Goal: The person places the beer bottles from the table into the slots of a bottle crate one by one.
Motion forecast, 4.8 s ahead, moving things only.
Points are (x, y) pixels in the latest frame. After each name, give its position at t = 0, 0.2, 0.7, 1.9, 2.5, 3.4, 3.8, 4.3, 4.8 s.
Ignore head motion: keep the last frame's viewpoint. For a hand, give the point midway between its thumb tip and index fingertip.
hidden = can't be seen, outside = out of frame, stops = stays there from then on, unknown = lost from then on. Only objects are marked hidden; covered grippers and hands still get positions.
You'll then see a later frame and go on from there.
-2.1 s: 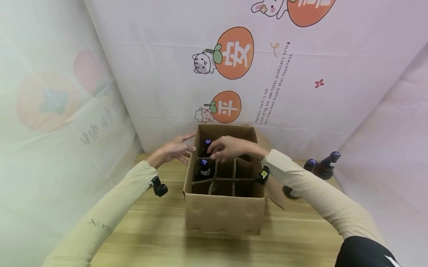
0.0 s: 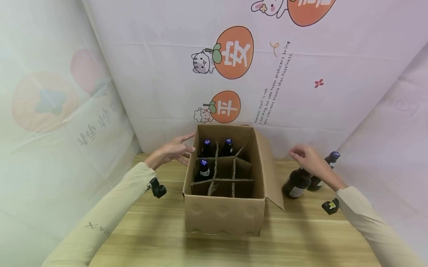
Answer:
brown beer bottle with blue cap: (298, 181) (298, 181) (296, 179) (288, 164) (291, 158) (290, 140) (291, 127) (286, 125) (258, 128)
right hand: (294, 154) (298, 158) (307, 163) (302, 148) (307, 135) (305, 114) (308, 100) (303, 91) (273, 93)

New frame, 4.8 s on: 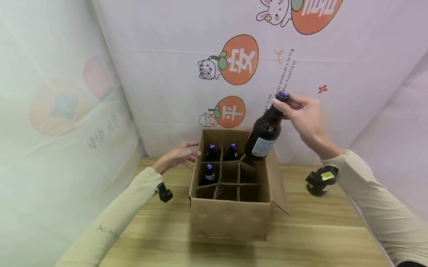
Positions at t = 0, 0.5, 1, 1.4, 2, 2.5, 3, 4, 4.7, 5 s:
brown beer bottle with blue cap: (265, 132) (244, 143) (234, 156) (231, 157) (231, 163) (231, 166) (230, 169) (231, 173) stops
right hand: (278, 98) (248, 113) (237, 132) (231, 134) (228, 147) (231, 153) (233, 161) (232, 166) (236, 160) (237, 157)

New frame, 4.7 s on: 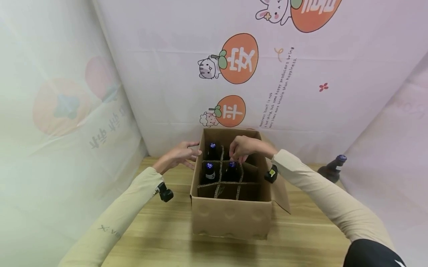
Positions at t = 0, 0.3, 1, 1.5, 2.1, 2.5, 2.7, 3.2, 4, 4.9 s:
brown beer bottle with blue cap: (330, 171) (330, 171) (330, 171) (330, 171) (330, 171) (330, 171) (330, 171) (330, 171) (323, 176) (323, 175)
right hand: (236, 159) (237, 156) (251, 145) (267, 141) (286, 140) (302, 143) (312, 144) (323, 149) (340, 151) (337, 161)

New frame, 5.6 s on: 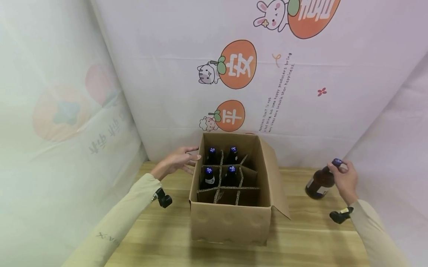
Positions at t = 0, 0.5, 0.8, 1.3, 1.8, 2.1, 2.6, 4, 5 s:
brown beer bottle with blue cap: (322, 182) (317, 181) (313, 182) (306, 183) (302, 178) (299, 174) (300, 166) (298, 147) (277, 140)
right hand: (339, 163) (330, 163) (327, 162) (321, 161) (317, 155) (314, 151) (315, 142) (313, 119) (294, 104)

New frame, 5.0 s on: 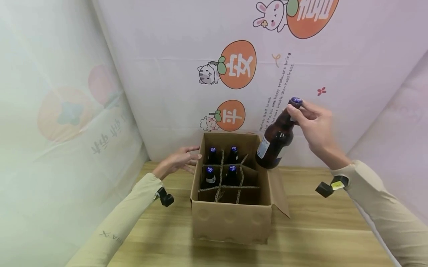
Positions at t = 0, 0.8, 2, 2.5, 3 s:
brown beer bottle with blue cap: (276, 139) (246, 157) (231, 181) (228, 184) (228, 196)
right hand: (294, 104) (255, 119) (235, 157) (229, 167) (225, 192)

